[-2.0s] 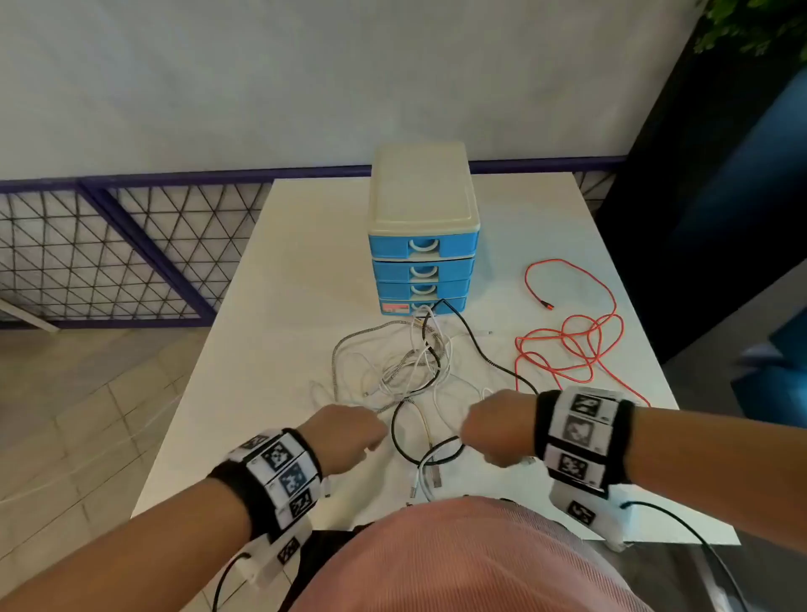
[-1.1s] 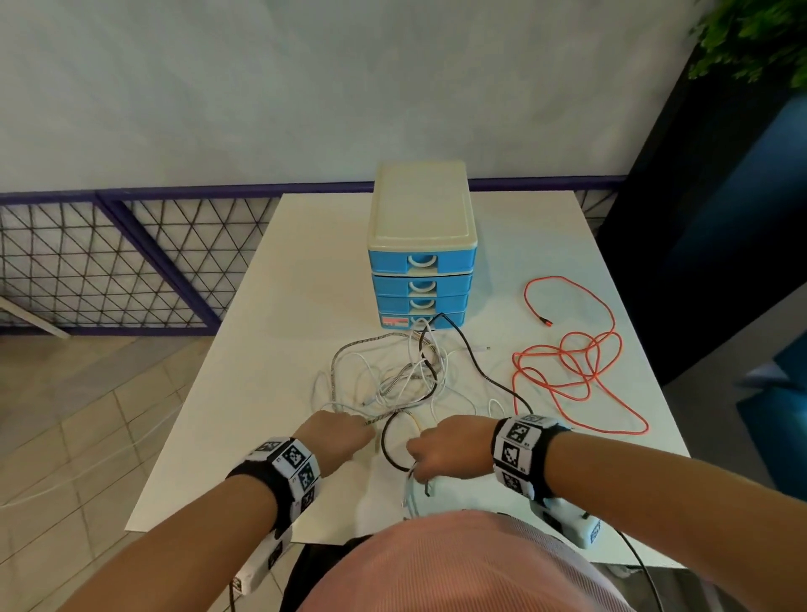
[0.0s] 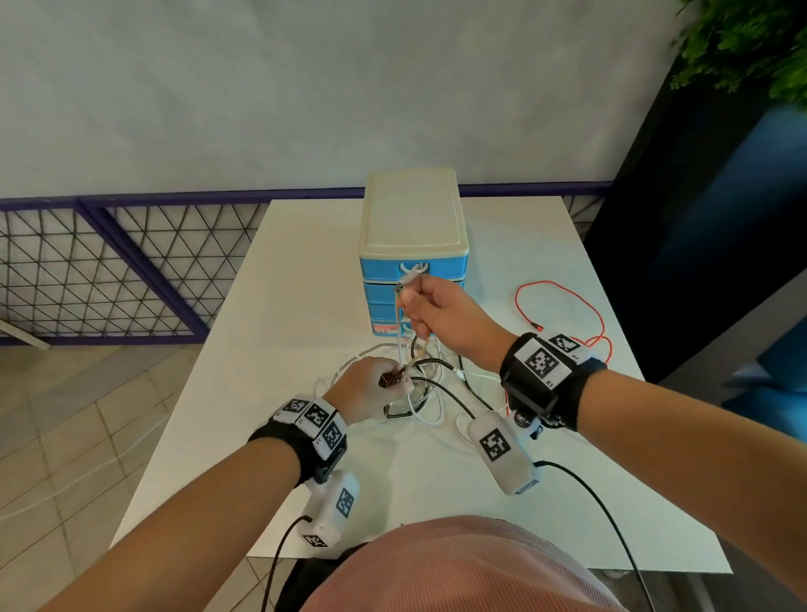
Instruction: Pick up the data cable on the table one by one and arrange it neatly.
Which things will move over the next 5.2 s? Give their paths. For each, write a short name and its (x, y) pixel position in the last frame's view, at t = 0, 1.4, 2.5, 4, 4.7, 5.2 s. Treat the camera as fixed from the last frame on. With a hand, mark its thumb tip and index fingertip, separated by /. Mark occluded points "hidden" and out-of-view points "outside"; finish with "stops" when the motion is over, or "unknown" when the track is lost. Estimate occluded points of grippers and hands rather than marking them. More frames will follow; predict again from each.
bunch of white and grey data cables: (406, 366) (406, 373) (431, 361) (433, 351) (423, 351) (421, 355)
black data cable: (429, 366) (435, 411) stops
left hand: (413, 383)/(405, 391) (381, 343)/(383, 341) (441, 352)/(434, 366) (446, 244)/(458, 265) (436, 266)/(447, 288) (424, 266)/(436, 286)
right hand: (405, 291)/(400, 304) (414, 288)/(409, 309) (425, 266)/(408, 267) (443, 217)/(420, 217) (434, 227)/(416, 218) (471, 420)/(459, 416)

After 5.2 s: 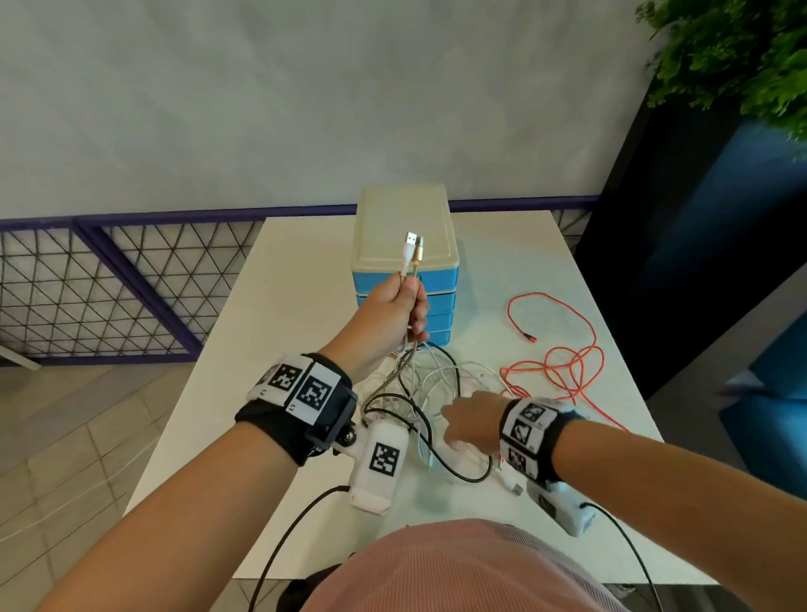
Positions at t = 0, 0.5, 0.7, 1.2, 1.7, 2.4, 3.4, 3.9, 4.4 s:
bunch of white and grey data cables: (414, 366) (418, 365) (417, 359) (414, 352) (415, 361) (413, 366) (422, 356) (423, 361) (435, 364)
red data cable: (561, 363) (561, 363) (561, 363) (561, 363) (561, 363) (562, 367) (510, 356) (491, 362) (474, 353)
left hand: (414, 278)/(427, 296) (410, 279)/(428, 294) (398, 266)/(417, 276) (391, 261)/(417, 262) (402, 261)/(427, 273) (386, 264)/(403, 281) (403, 246)/(423, 258) (434, 271)/(455, 266) (448, 335)/(443, 348)
right hand: (466, 432)/(454, 429) (466, 338)/(462, 348) (464, 281)/(459, 295) (406, 283)/(401, 305) (416, 289)/(416, 316) (491, 429)/(483, 422) (425, 245)/(414, 263) (416, 237)/(396, 259) (463, 212)/(453, 234)

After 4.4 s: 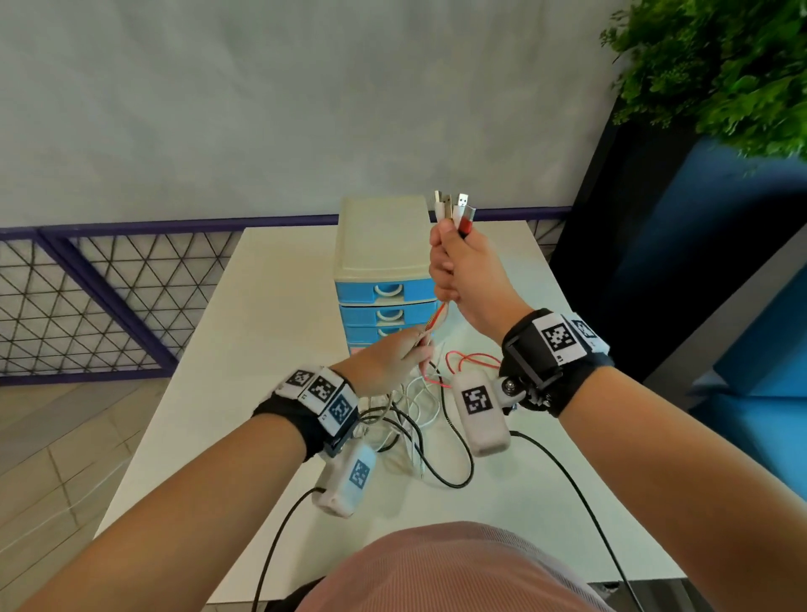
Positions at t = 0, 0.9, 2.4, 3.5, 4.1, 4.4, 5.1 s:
bunch of white and grey data cables: (419, 372) (436, 371) (431, 374) (419, 389) (412, 372) (412, 359) (419, 371)
red data cable: (460, 360) (454, 353) (472, 353) (468, 348) (466, 352) (462, 354) (477, 355)
black data cable: (422, 435) (423, 400) (437, 374) (429, 367) (423, 371) (422, 374) (439, 377)
left hand: (430, 343)/(426, 356) (385, 355)/(383, 365) (432, 294)/(431, 243) (316, 431)/(340, 423) (373, 287)/(372, 281) (423, 240)/(418, 239) (349, 403)/(354, 372)
right hand: (443, 223)/(434, 245) (477, 200)/(466, 224) (434, 254)/(423, 272) (427, 277)/(419, 295) (422, 254)/(421, 271) (436, 235)/(426, 255) (454, 228)/(455, 252)

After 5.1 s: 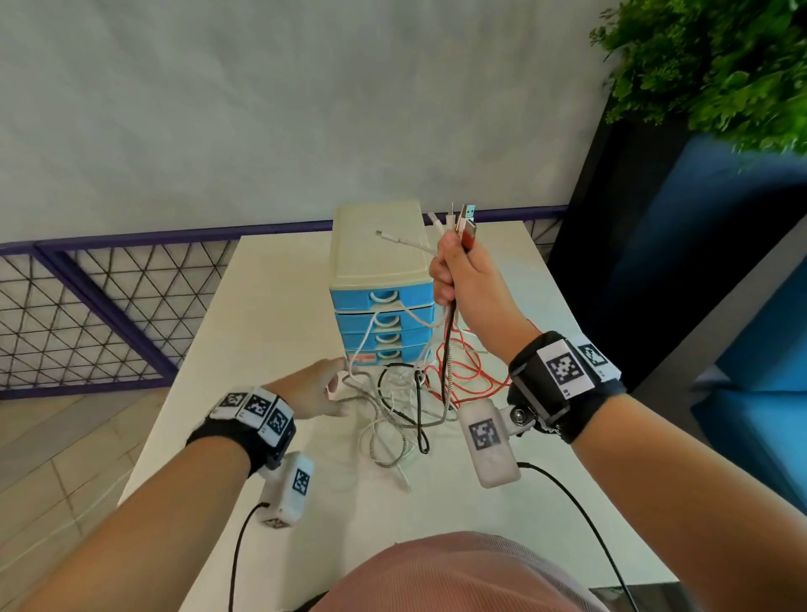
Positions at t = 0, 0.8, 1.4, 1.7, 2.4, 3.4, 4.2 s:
bunch of white and grey data cables: (416, 379) (415, 366) (429, 362) (430, 372) (431, 362) (429, 378) (426, 361)
red data cable: (467, 368) (470, 358) (467, 349) (466, 347) (450, 375) (455, 358) (452, 355)
black data cable: (426, 394) (424, 372) (441, 368) (445, 372) (426, 375) (445, 390) (419, 380)
left hand: (347, 411)/(352, 379) (311, 423)/(314, 425) (422, 327)/(413, 355) (381, 390)/(372, 403) (461, 305)/(457, 328) (432, 228)/(451, 244) (450, 292)/(448, 316)
right hand: (446, 234)/(448, 259) (471, 198)/(470, 232) (471, 198)/(464, 223) (492, 180)/(484, 209) (441, 216)/(432, 227) (394, 266)/(415, 289) (441, 195)/(438, 242)

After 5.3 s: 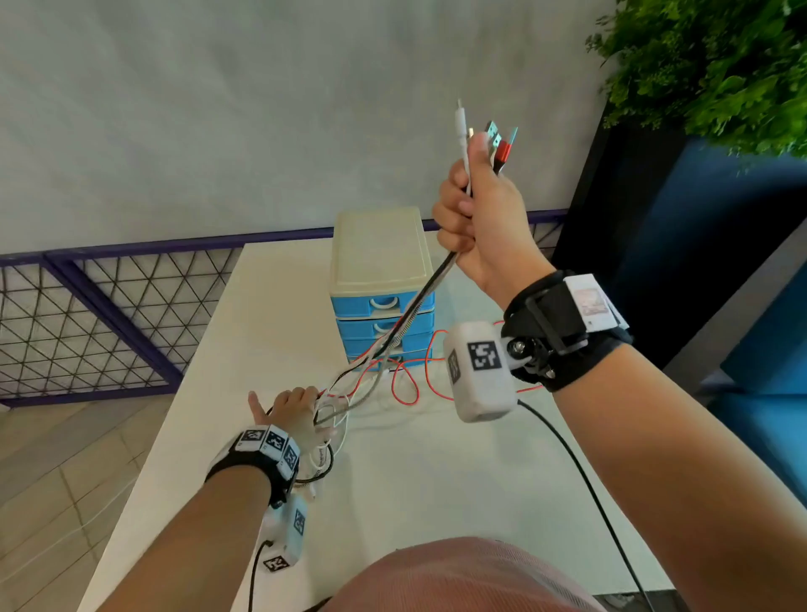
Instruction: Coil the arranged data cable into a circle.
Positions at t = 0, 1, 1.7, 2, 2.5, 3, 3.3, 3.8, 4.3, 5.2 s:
bunch of white and grey data cables: (391, 343) (414, 351) (418, 332) (431, 337) (423, 334) (421, 326) (414, 318) (402, 294) (401, 306) (419, 307)
red data cable: (410, 368) (423, 383) (427, 377) (428, 377) (430, 381) (425, 383) (428, 382) (428, 380) (429, 384) (425, 372)
black data cable: (385, 343) (392, 377) (405, 332) (419, 336) (417, 338) (421, 331) (415, 323) (383, 306) (382, 310) (426, 323)
left hand: (336, 427)/(315, 396) (442, 290)/(443, 327) (394, 321)/(390, 345) (403, 314)/(398, 333) (416, 311)/(411, 306) (423, 309)/(380, 278) (404, 307)/(392, 338) (384, 278)/(371, 324) (397, 275)/(393, 313) (411, 313)/(405, 337)
right hand: (479, 135)/(466, 186) (441, 202)/(431, 230) (447, 227)/(449, 251) (429, 249)/(428, 275) (406, 285)/(383, 311) (403, 301)/(387, 314) (408, 306)/(399, 323) (422, 288)/(418, 303) (405, 298)/(400, 316) (412, 276)/(405, 295)

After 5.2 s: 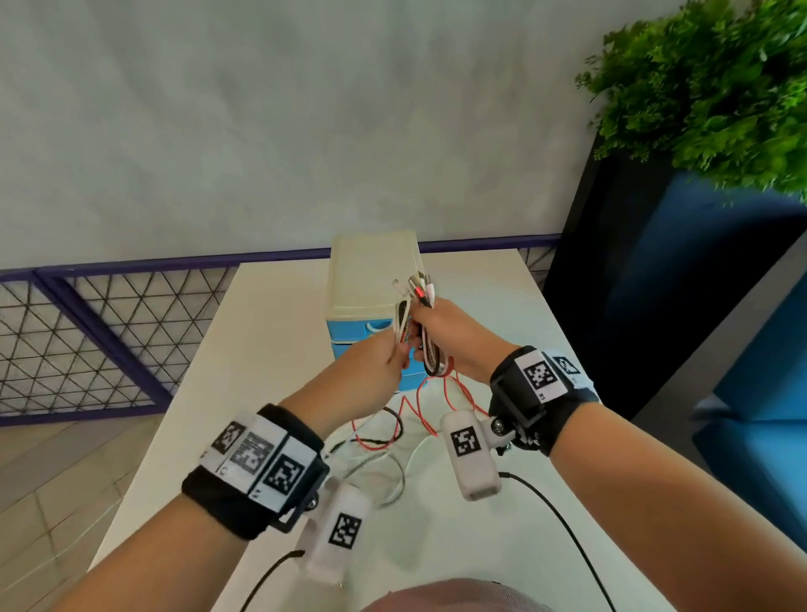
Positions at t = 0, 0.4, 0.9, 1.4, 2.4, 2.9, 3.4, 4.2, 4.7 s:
bunch of white and grey data cables: (416, 334) (426, 315) (424, 321) (419, 317) (439, 350) (420, 351) (415, 343) (422, 343) (423, 353)
red data cable: (422, 401) (430, 397) (429, 405) (441, 398) (443, 356) (425, 366) (397, 380) (395, 394) (401, 390)
black data cable: (424, 351) (422, 313) (421, 314) (413, 319) (441, 341) (420, 351) (377, 373) (380, 387) (388, 396)
left hand: (408, 341)/(402, 365) (425, 337)/(420, 333) (434, 332)/(420, 327) (397, 398)/(366, 418) (446, 369)/(434, 391) (391, 403)/(383, 408) (334, 378)/(321, 415) (280, 429)/(281, 440) (338, 356)/(340, 364)
right hand: (410, 303)/(403, 322) (426, 285)/(393, 301) (413, 279)/(396, 305) (390, 299)/(396, 325) (457, 234)/(448, 263) (469, 229)/(464, 260) (507, 203)/(504, 235) (517, 186)/(508, 219) (471, 212)/(466, 245)

